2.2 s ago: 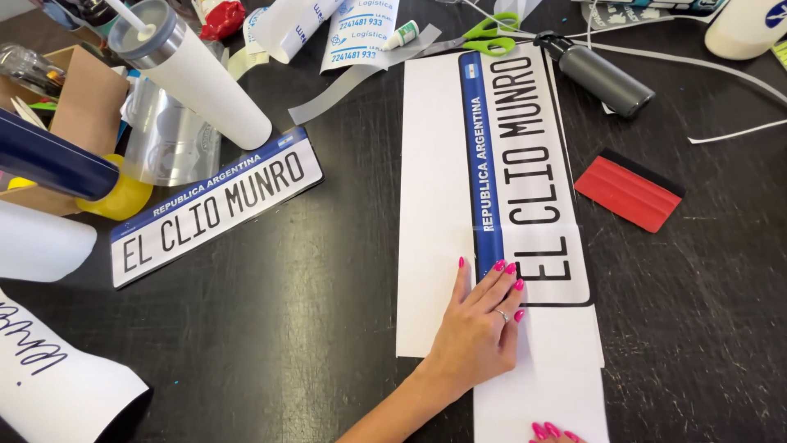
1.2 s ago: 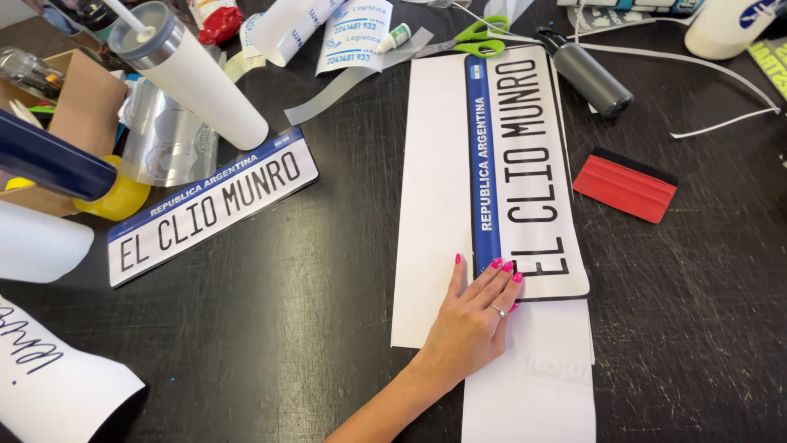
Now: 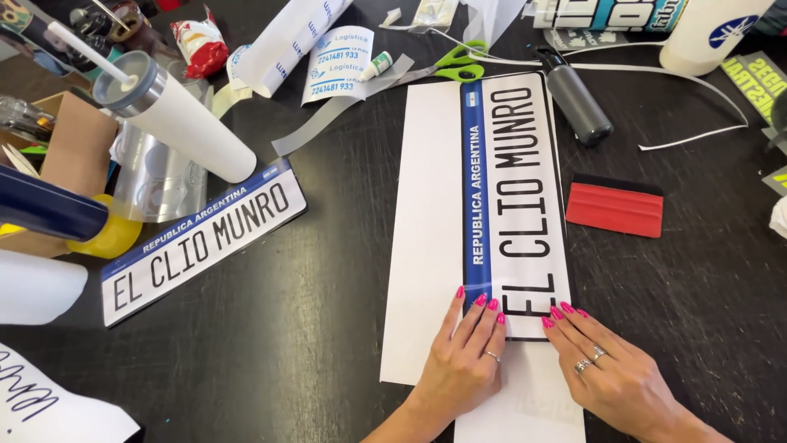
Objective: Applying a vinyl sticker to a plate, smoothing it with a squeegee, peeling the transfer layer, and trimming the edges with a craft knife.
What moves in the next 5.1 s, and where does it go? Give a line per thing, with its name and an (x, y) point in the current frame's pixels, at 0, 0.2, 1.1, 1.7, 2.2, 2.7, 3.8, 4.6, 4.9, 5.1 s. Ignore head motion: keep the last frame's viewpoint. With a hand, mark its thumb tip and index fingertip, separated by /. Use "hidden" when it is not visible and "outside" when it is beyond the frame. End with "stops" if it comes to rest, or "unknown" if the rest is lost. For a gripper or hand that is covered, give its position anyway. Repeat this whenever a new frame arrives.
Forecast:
red squeegee with black felt edge: (614, 206) (614, 206) (603, 194) (555, 215) (557, 222) (550, 223) (505, 222) (548, 261) (521, 257) (511, 267)
left hand: (492, 339)/(503, 321) (523, 367)/(515, 322) (549, 399)/(545, 342) (547, 397)/(539, 340) (546, 396)/(535, 340) stops
right hand: (562, 340)/(545, 326) (559, 358)/(543, 327) (619, 223)/(628, 191) (563, 226)/(566, 218) (565, 230)/(572, 216) (556, 242)/(562, 227) (515, 242)/(510, 218) (558, 272)/(562, 260) (533, 268)/(532, 251) (522, 275)/(517, 256)

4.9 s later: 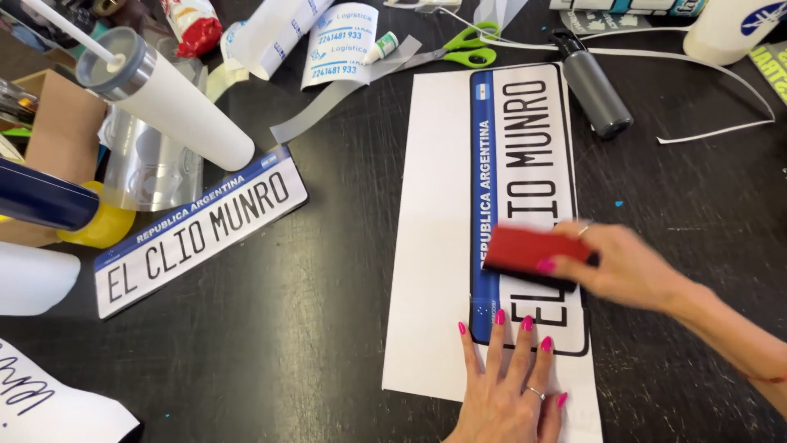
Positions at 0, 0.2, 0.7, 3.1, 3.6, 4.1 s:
red squeegee with black felt edge: (537, 256) (526, 267) (467, 273) (678, 240) stops
white backing paper strip: (580, 404) (580, 404) (580, 404) hidden hidden (314, 407)
left hand: (564, 398)/(549, 342) (563, 399)/(548, 340) (561, 399)/(549, 339) (455, 296)/(508, 269) outside (264, 434)/(268, 370)
right hand: (549, 267)/(547, 250) (537, 274)/(531, 254) (481, 271)/(477, 255) unknown

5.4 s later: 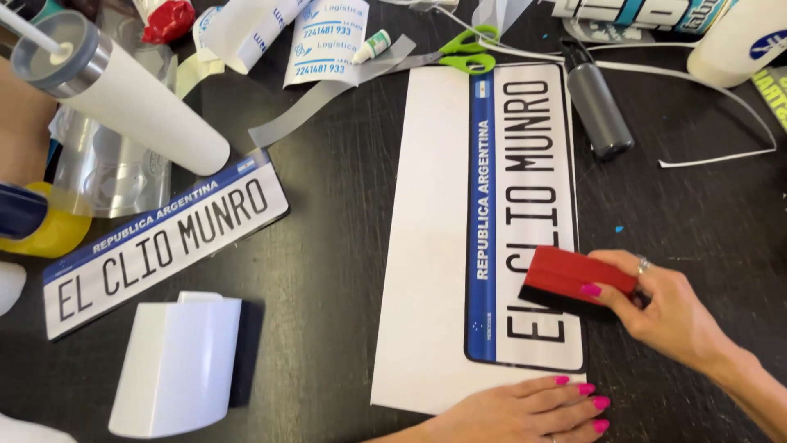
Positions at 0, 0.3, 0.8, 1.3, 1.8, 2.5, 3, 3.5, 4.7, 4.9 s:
red squeegee with black felt edge: (578, 282) (575, 291) (570, 287) (540, 299) (569, 280) (561, 298) (650, 274) (555, 295) outside outside
left hand: outside/(604, 426) outside/(601, 423) outside/(600, 422) outside/(590, 423) outside/(580, 421) outside/(582, 423) (555, 421)/(567, 405) outside/(605, 442) (476, 357)/(471, 350) (483, 355)/(472, 349)
right hand: (594, 288)/(588, 258) (589, 296)/(581, 270) (586, 291)/(578, 268) (556, 300)/(549, 273) (587, 287)/(585, 257) (580, 301)/(571, 270) (679, 288)/(669, 249) (568, 297)/(558, 269) (561, 412)/(578, 420) (553, 416)/(544, 374)

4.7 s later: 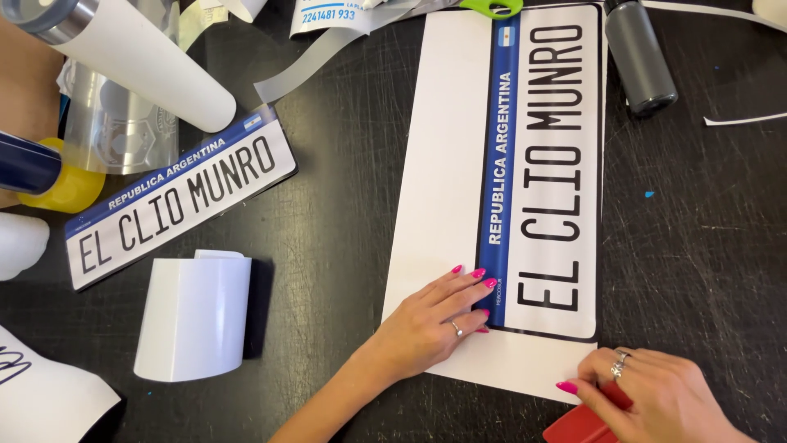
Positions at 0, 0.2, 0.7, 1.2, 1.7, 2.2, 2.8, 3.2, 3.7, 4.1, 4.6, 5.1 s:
left hand: (487, 325)/(482, 317) (494, 323)/(483, 317) (481, 306)/(484, 306) (505, 346)/(505, 305) (503, 317)/(504, 320) (498, 309)/(503, 310) (490, 287)/(497, 283) (506, 285)/(504, 287) (504, 288)/(518, 240) (508, 281)/(495, 284) (493, 261)/(489, 262) (498, 249)/(492, 252)
right hand: (572, 382)/(590, 391) (563, 386)/(557, 345) (565, 385)/(547, 359) (571, 360)/(580, 308) (569, 352)/(568, 317) (575, 347)/(582, 329) (594, 300)/(587, 295) (595, 295)/(591, 300) (590, 291)/(593, 301) (596, 299)/(587, 302) (591, 283)/(590, 297) (595, 269)/(590, 273)

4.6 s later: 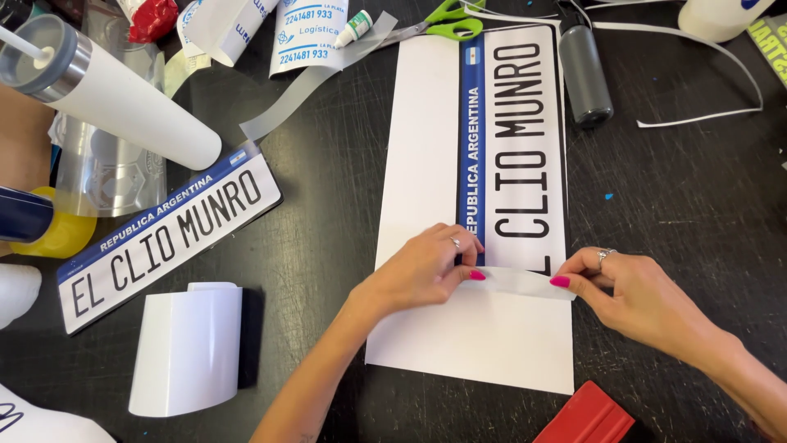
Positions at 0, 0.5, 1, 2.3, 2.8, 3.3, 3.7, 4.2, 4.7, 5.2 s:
red squeegee with black felt edge: (587, 417) (587, 417) (587, 417) (587, 417) (587, 417) (587, 417) (594, 436) (545, 250) (547, 257) (574, 254)
left hand: (468, 268)/(465, 269) (471, 256)/(466, 260) (471, 248)/(466, 254) (476, 310)/(491, 278) (470, 328)/(493, 283) (469, 336)/(497, 284) (467, 341)/(486, 277) (464, 340)/(457, 230) stops
right hand: (560, 281)/(562, 295) (562, 268)/(559, 272) (559, 248)/(542, 257) (550, 334)/(565, 308) (545, 351)/(560, 313) outside/(552, 406) outside/(612, 399) (566, 256)/(563, 240) (570, 260)/(564, 241) unknown

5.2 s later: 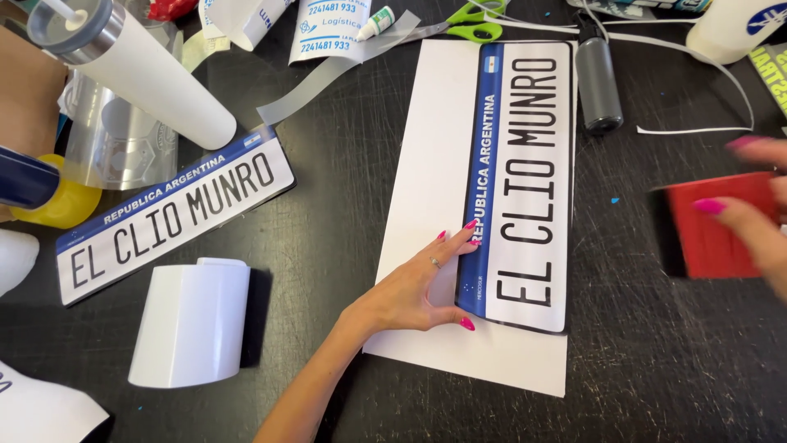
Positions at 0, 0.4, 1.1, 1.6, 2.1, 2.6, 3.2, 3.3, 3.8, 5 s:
red squeegee with black felt edge: (585, 249) (607, 246) (551, 263) (552, 259) (587, 260) (616, 288) (614, 292) (621, 289) (616, 293) (640, 390)
left hand: (476, 325)/(474, 221) (471, 323)/(470, 223) (477, 323)/(474, 219) (476, 328)/(474, 221) (473, 325)/(471, 221) (470, 321)/(470, 222) (472, 322)/(471, 222) (472, 322)/(471, 221) (473, 323)/(472, 221) (472, 299)/(471, 299)

